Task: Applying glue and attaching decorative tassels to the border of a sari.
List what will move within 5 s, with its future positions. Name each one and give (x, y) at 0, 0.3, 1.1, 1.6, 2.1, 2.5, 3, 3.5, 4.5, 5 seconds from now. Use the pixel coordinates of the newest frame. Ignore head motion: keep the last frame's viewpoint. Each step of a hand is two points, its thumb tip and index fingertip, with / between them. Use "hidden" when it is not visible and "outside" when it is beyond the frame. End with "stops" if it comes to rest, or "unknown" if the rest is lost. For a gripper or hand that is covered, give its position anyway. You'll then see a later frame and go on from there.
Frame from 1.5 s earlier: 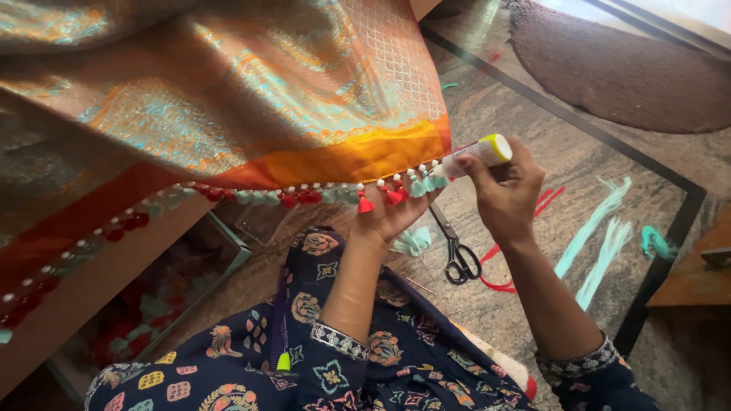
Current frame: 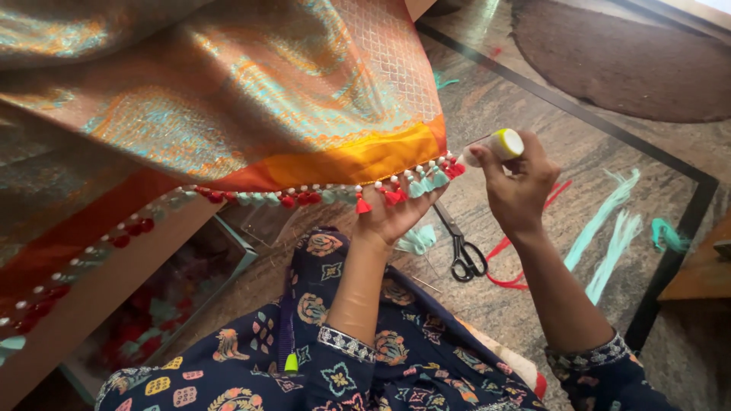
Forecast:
white glue bottle with yellow end: (495, 148) (496, 147) (445, 174) (431, 172) (429, 173) (423, 175) (420, 177) (434, 186) (435, 182) (422, 159)
orange and gold sari with tassels: (251, 103) (251, 102) (245, 106) (245, 107) (243, 111) (238, 111) (236, 116) (237, 116) (226, 115) (231, 109)
left hand: (375, 152)/(422, 142) (376, 154)/(423, 142) (385, 162)/(416, 151) (384, 160)/(418, 151) (389, 157)/(400, 168) (402, 169)/(400, 170) (402, 167)/(403, 163) (394, 169)/(404, 173) (328, 175)/(356, 157) (315, 177)/(348, 161)
right hand: (474, 144)/(494, 141) (477, 143)/(495, 139) (438, 171)/(454, 161) (429, 170)/(442, 161) (427, 170)/(446, 160) (423, 172)/(442, 160) (425, 170)/(442, 160) (426, 181)/(441, 176) (419, 177)/(422, 183) (429, 159)/(434, 146)

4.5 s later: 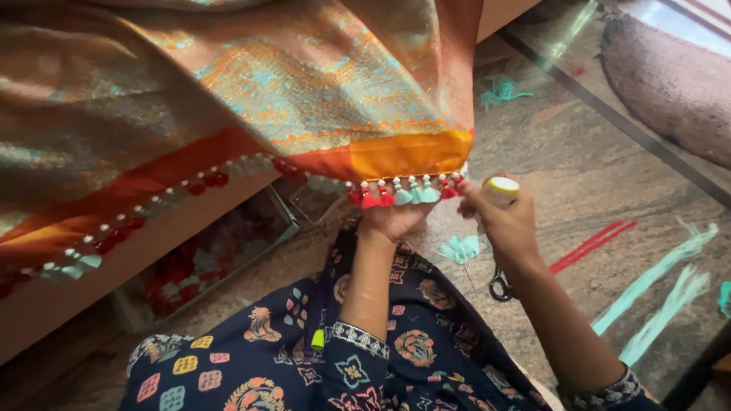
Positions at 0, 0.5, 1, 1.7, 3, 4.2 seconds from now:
white glue bottle with yellow end: (499, 194) (498, 169) (482, 171) (466, 172) (446, 259) (466, 272)
orange and gold sari with tassels: (291, 89) (297, 85) (292, 86) (291, 86) (279, 92) (297, 73)
left hand: (376, 165)/(407, 153) (364, 165)/(400, 155) (367, 163)/(398, 150) (376, 165)/(401, 158) (382, 165)/(426, 151) (345, 181)/(395, 148)
right hand: (471, 184)/(473, 191) (488, 168)/(497, 155) (473, 170)/(484, 163) (453, 171)/(461, 162) (426, 229)/(422, 220) (525, 134)/(514, 139)

